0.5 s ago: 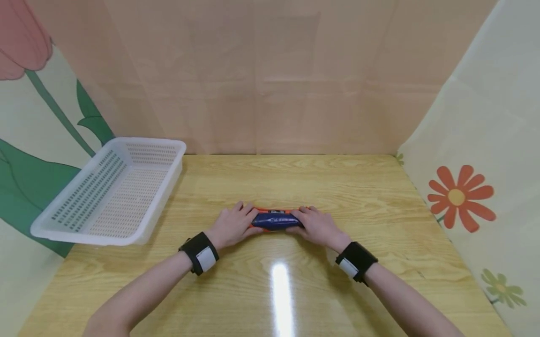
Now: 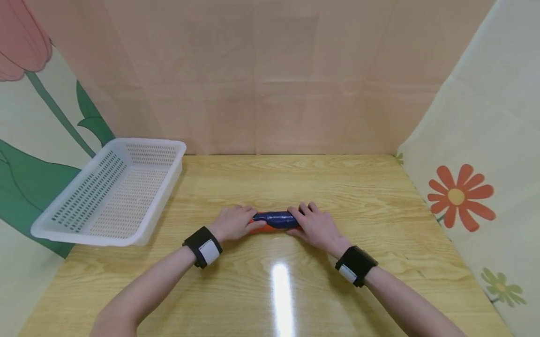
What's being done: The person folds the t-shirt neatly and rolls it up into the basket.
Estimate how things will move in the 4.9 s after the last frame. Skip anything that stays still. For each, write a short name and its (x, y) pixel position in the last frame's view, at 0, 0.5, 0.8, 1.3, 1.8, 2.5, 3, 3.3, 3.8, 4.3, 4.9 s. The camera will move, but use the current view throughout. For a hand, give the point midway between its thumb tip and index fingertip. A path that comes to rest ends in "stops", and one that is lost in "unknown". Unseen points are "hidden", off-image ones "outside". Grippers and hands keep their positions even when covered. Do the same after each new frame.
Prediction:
rolled orange and navy t-shirt: (274, 222) (274, 222) (275, 222) (275, 221) (274, 222) (270, 226) (271, 230) (273, 229) (271, 229) (267, 230) (261, 224)
left hand: (275, 221) (274, 217) (276, 223) (275, 222) (275, 220) (273, 229) (276, 234) (276, 237) (278, 238) (283, 236) (274, 218)
right hand: (301, 221) (301, 221) (301, 221) (300, 220) (301, 221) (301, 222) (300, 221) (308, 211) (312, 203) (305, 199) (292, 190)

